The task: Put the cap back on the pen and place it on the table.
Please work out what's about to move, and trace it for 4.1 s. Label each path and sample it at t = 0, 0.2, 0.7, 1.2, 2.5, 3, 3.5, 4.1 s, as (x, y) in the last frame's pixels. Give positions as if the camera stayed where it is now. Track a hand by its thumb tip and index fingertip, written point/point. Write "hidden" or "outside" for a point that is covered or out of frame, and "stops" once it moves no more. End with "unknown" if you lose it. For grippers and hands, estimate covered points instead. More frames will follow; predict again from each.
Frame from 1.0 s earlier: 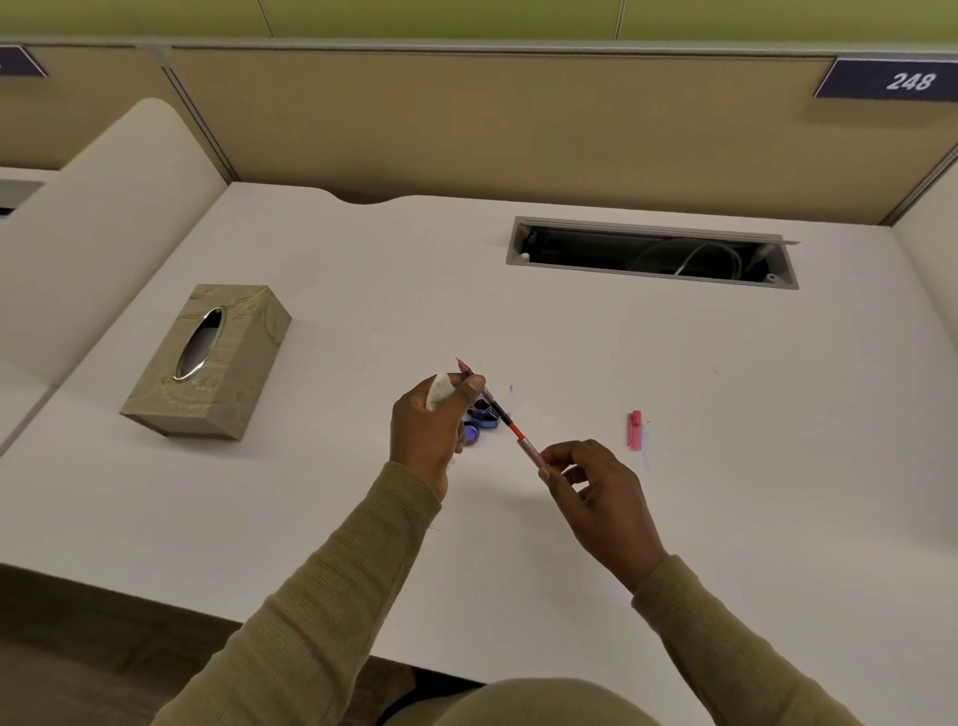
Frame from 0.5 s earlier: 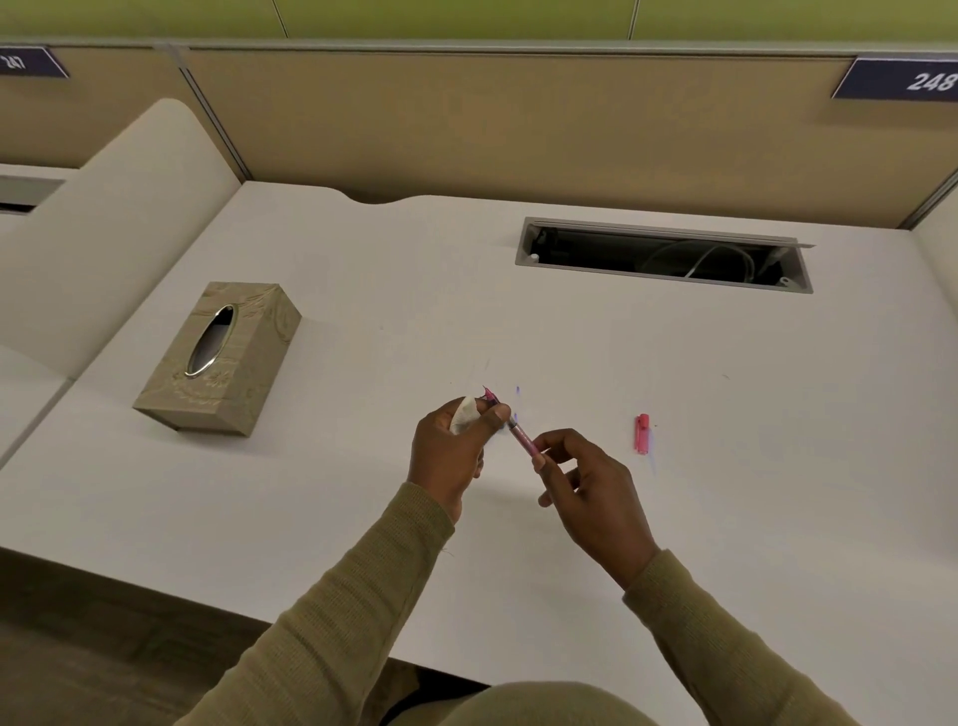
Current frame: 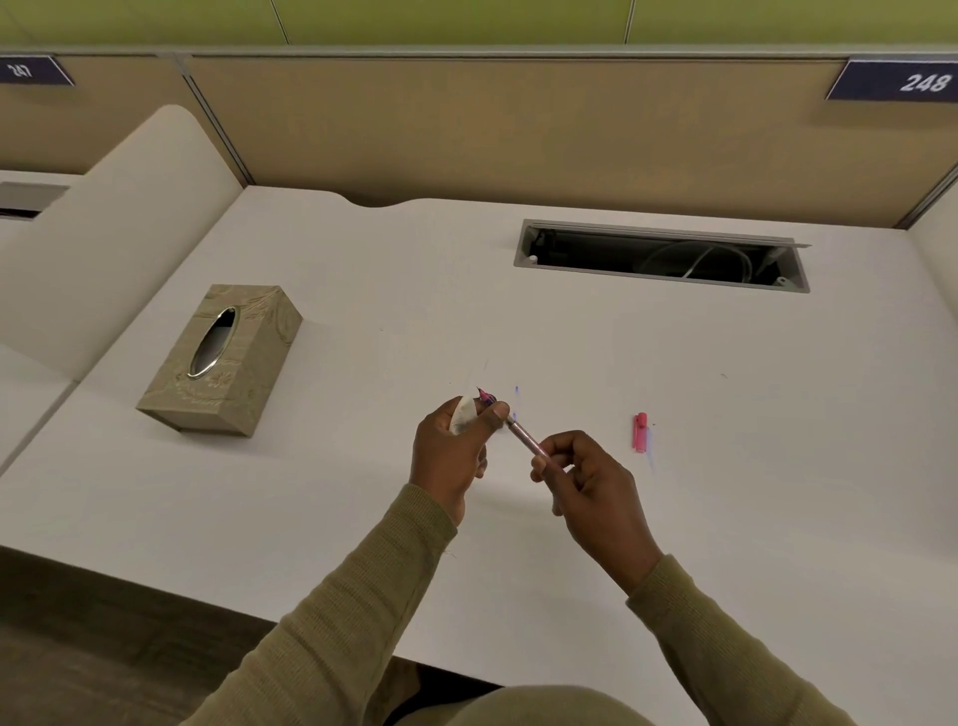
pink and silver fountain pen: (522, 434) (523, 434) (530, 440) (534, 445) (550, 452) (561, 454) (569, 466) (627, 462)
used white tissue: (464, 416) (465, 419) (471, 426) (473, 427) (495, 432) (507, 433) (521, 438) (539, 460)
left hand: (500, 405)/(504, 414) (502, 411)/(507, 416) (510, 417)/(508, 424) (510, 418)/(510, 423) (534, 427)/(532, 436) (548, 428)/(543, 443) (560, 439)/(551, 448) (574, 450)/(574, 460)
right hand: (541, 459)/(540, 460) (551, 448)/(530, 460) (538, 456)/(533, 458) (557, 439)/(523, 467) (563, 457)/(547, 464) (567, 461)/(553, 477) (583, 465)/(554, 496) (623, 467)/(621, 464)

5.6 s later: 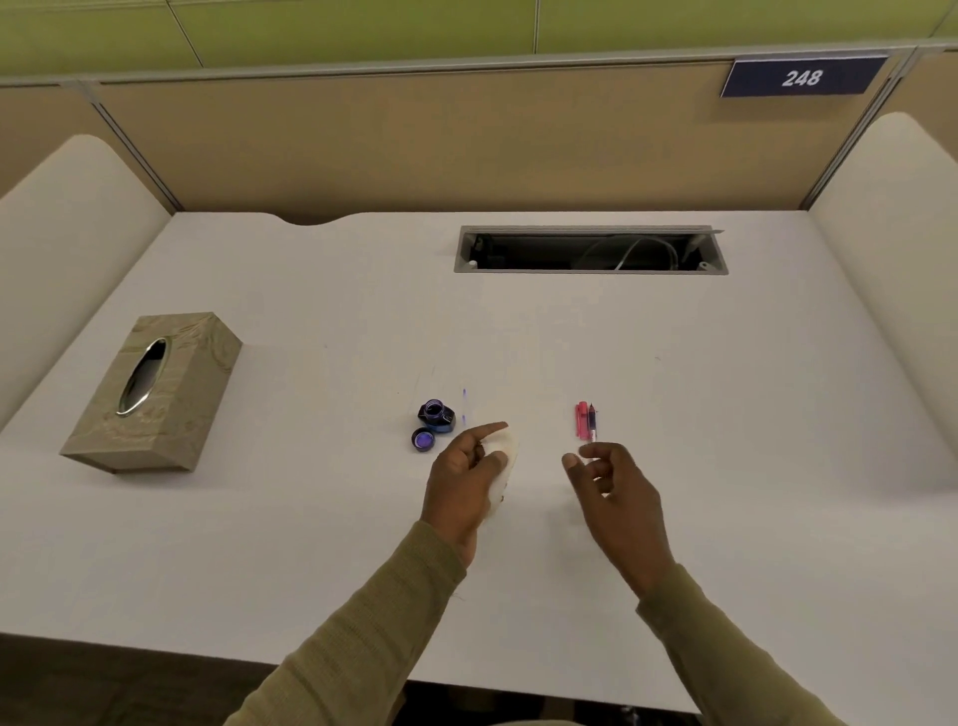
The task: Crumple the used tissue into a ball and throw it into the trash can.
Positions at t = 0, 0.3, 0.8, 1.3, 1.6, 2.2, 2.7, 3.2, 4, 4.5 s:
used white tissue: (498, 461) (535, 478) (474, 551) (485, 650) (541, 719) outside outside outside outside outside
left hand: (502, 455)/(511, 428) (539, 472)/(540, 441) (477, 558)/(462, 530) (483, 664)/(470, 644) (530, 716)/(541, 712) outside outside outside outside outside
right hand: (571, 455)/(581, 454) (535, 469)/(523, 477) (505, 535)/(500, 535) (502, 648)/(491, 658) outside/(539, 716) outside outside outside outside outside

